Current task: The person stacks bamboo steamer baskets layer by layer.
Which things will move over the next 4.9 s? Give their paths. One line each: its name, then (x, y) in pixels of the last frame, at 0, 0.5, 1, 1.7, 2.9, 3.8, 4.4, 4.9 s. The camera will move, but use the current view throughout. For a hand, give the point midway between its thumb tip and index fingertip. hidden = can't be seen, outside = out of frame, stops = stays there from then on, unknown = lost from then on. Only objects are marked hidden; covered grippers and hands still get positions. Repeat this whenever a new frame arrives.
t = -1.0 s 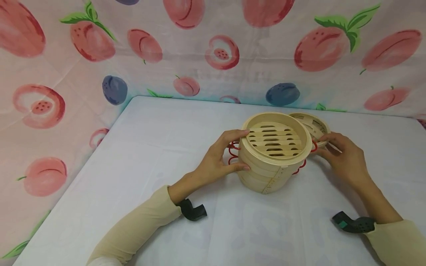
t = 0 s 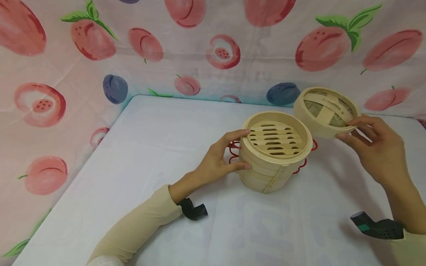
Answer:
woven bamboo steamer lid: (327, 112) (331, 108) (323, 112) (309, 118) (291, 120) (285, 123) stops
right hand: (342, 128) (351, 127) (346, 129) (332, 134) (314, 139) (309, 143) stops

